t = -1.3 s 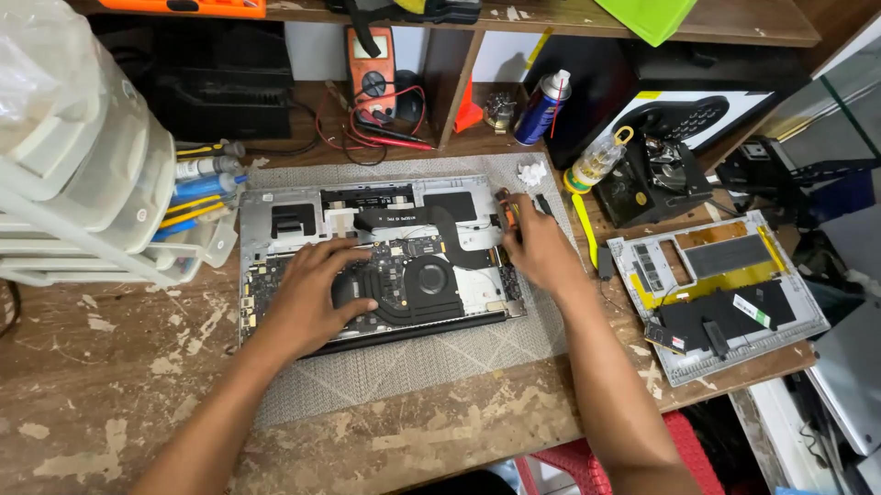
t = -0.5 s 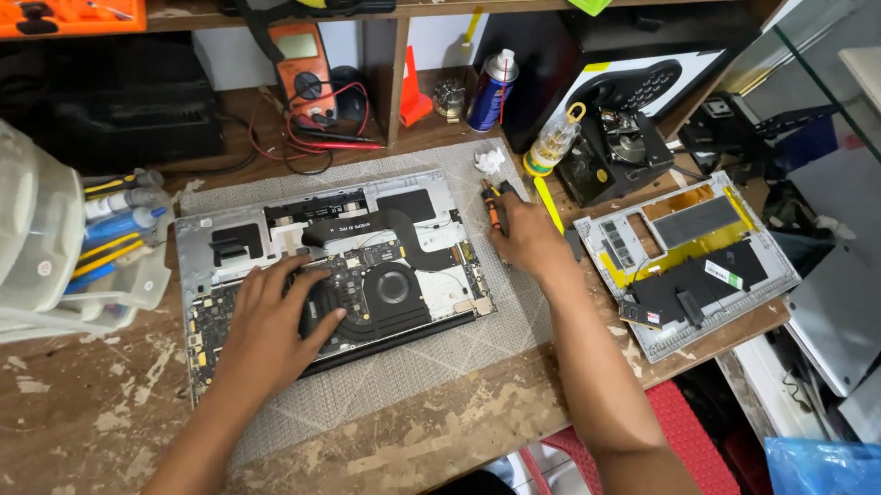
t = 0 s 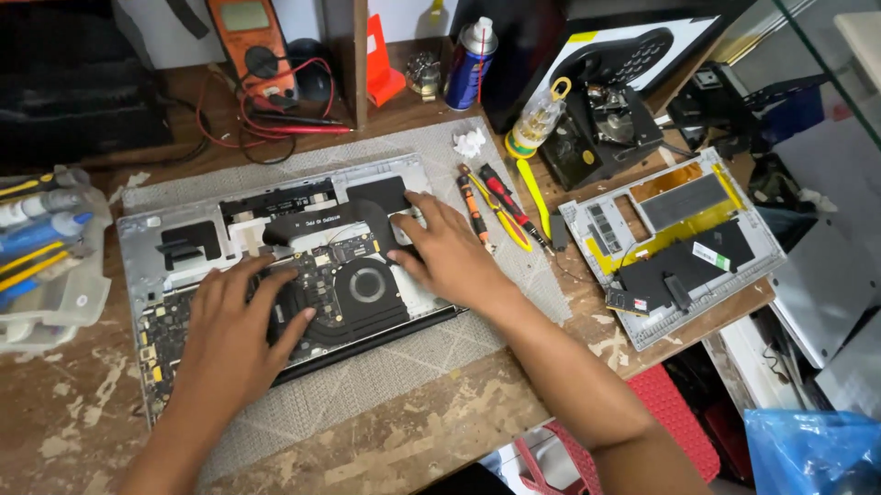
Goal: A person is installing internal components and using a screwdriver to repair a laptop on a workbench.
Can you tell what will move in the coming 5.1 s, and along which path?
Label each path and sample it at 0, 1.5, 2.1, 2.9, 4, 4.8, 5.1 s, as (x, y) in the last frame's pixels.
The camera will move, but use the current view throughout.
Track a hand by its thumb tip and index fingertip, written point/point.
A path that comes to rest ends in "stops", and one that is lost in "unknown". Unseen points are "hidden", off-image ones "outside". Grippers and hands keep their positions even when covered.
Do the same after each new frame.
left hand: (310, 317)/(292, 269) (307, 303)/(297, 264) (300, 301)/(293, 293) (549, 308)/(551, 301) (601, 321)/(601, 283) (592, 324)/(604, 279) (592, 303)/(602, 254)
right hand: (391, 256)/(394, 223) (418, 240)/(404, 235) (408, 262)/(399, 257) (567, 315)/(561, 297) (615, 313)/(653, 302) (613, 317)/(654, 287) (605, 255)/(631, 236)

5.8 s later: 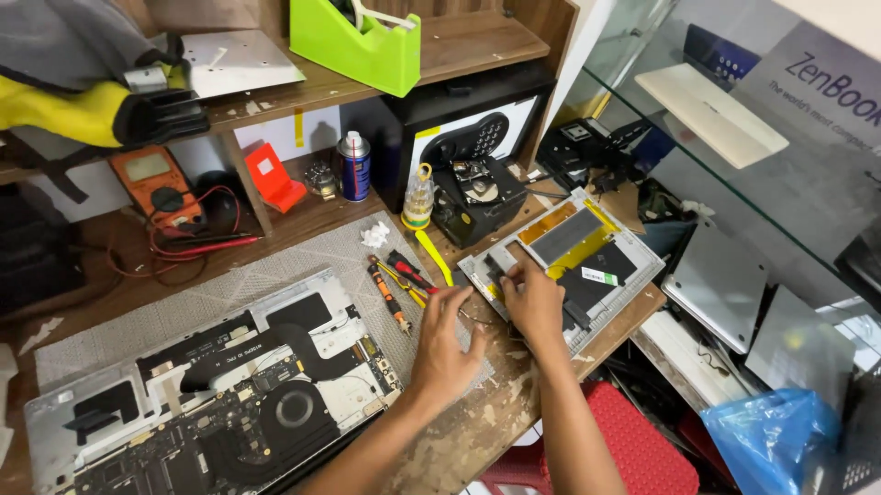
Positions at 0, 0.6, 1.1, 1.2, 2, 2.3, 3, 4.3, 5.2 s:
M.2 SSD stick with gray chips: (496, 269) (325, 324) (310, 328) (314, 327) (317, 318) (321, 316) (317, 325) (312, 337) (307, 331)
left hand: (471, 333)/(469, 291) (265, 321)/(287, 313) (304, 344)/(297, 318) (307, 343)/(301, 319) (295, 333)/(297, 319) (296, 332)/(298, 321) (285, 329)/(301, 343) (295, 330)/(301, 363) (307, 339)/(302, 331)
right hand: (504, 281)/(509, 278) (333, 305)/(325, 300) (316, 315)/(316, 289) (324, 313)/(324, 297) (333, 308)/(337, 316) (341, 296)/(344, 310) (337, 298)/(341, 322) (325, 322)/(327, 342) (325, 331)/(312, 307)

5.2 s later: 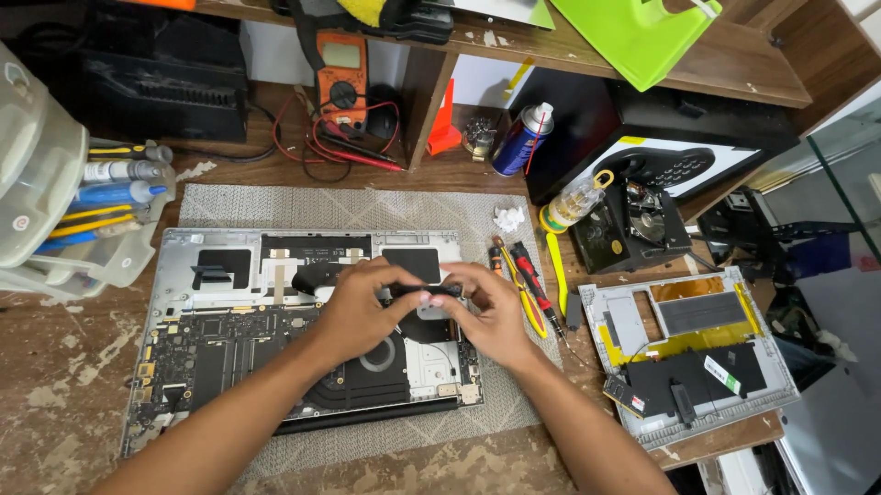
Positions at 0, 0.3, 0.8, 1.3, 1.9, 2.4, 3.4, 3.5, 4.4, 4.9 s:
M.2 SSD stick with gray chips: (425, 290) (439, 288) (438, 283) (433, 285) (432, 285) (432, 283) (438, 274) (437, 273) (428, 287) (424, 288)
left hand: (425, 299)/(423, 289) (422, 288)/(432, 287) (418, 284)/(428, 289) (409, 272)/(428, 287) (421, 294)/(419, 310) (419, 289)/(420, 305) (420, 286)/(443, 280) (403, 287)/(436, 274) (402, 268)/(414, 273) (398, 269)/(406, 265)
right hand: (440, 297)/(442, 269) (461, 270)/(441, 273) (464, 270)/(448, 282) (462, 270)/(449, 287) (482, 257)/(448, 292) (454, 279)/(446, 282) (466, 265)/(454, 267) (471, 261)/(458, 265) (448, 286)/(430, 285) (447, 293)/(434, 269)

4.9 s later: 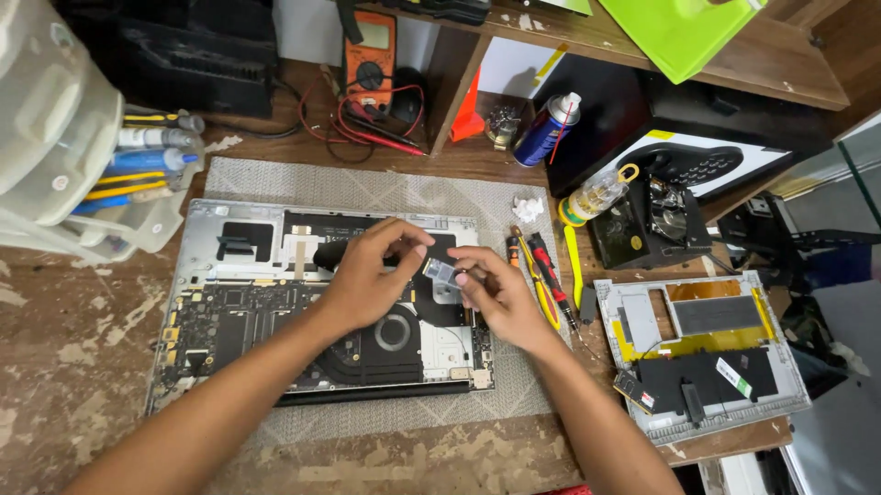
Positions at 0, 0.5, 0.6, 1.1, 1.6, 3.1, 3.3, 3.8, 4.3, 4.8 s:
M.2 SSD stick with gray chips: (443, 272) (431, 286) (430, 286) (423, 294) (410, 287) stops
left hand: (420, 251)/(429, 247) (385, 261)/(390, 260) (380, 264)/(385, 264) (366, 294)/(383, 269) (364, 300)/(388, 270) stops
right hand: (466, 279)/(454, 253) (453, 286)/(447, 280) (454, 285)/(445, 280) (452, 297)/(436, 274) (441, 302)/(434, 277) (430, 306)/(428, 279) (429, 305)/(427, 282) (430, 304)/(428, 285) (431, 305)/(427, 285) (458, 276)/(449, 257)

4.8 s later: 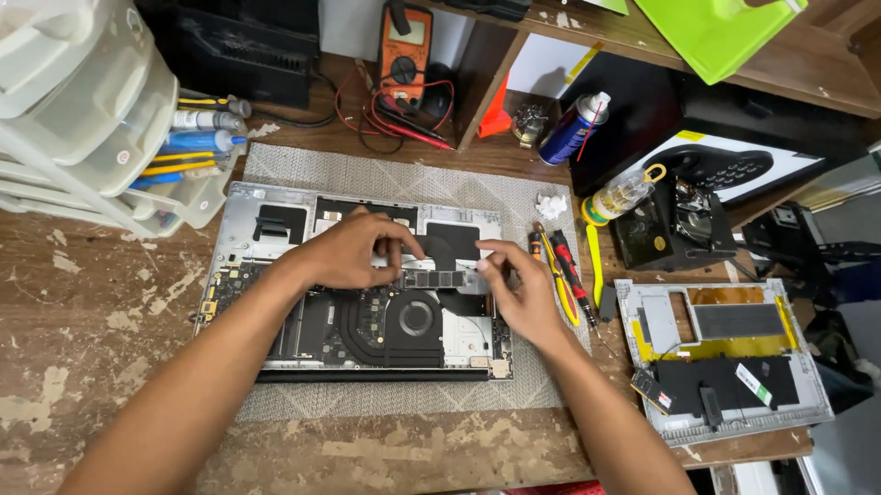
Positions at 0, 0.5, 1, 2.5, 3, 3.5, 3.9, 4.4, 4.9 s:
orange and black screwdriver: (535, 249) (535, 249) (535, 249) (555, 267) (567, 278) (583, 265) (609, 253) (569, 255) (536, 263)
M.2 SSD stick with gray chips: (435, 279) (471, 281) (468, 283) (473, 285) (473, 285) (473, 285) (473, 285) hidden hidden
left hand: (392, 282)/(417, 263) (443, 294)/(445, 285) (440, 293)/(432, 292) (439, 293)/(432, 296) (439, 296)/(435, 298) (445, 296)/(433, 294) (443, 294)/(430, 293) (482, 326)/(482, 298) (475, 299)/(472, 297)
right hand: (482, 268)/(475, 248) (493, 258)/(487, 252) (485, 259)/(480, 255) (528, 274)/(537, 240) (532, 289)/(534, 233) (529, 278)/(538, 213) (553, 262)/(578, 193) (536, 269)/(575, 200) (512, 279)/(572, 214)

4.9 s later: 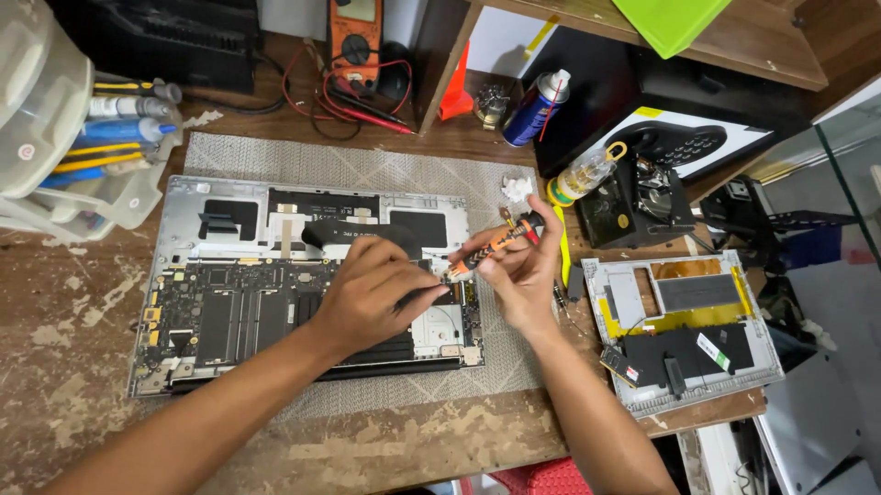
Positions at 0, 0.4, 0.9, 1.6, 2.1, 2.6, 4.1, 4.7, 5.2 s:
orange and black screwdriver: (491, 247) (486, 242) (485, 242) (483, 250) (481, 249) (482, 249) (485, 253) (484, 263) (485, 269)
left hand: (441, 288)/(437, 285) (434, 273)/(434, 274) (427, 267)/(423, 269) (426, 264)/(424, 253) (421, 263)/(424, 251) (421, 261)/(424, 250) (424, 269)/(429, 260) (421, 260)/(420, 260) (421, 263)/(421, 252)
right hand: (478, 264)/(535, 195) (476, 260)/(524, 195) (476, 255)/(513, 201) (474, 269)/(515, 206) (470, 255)/(495, 217) (474, 260)/(499, 221) (470, 268)/(511, 227) (466, 272)/(513, 250) (464, 276)/(503, 267)

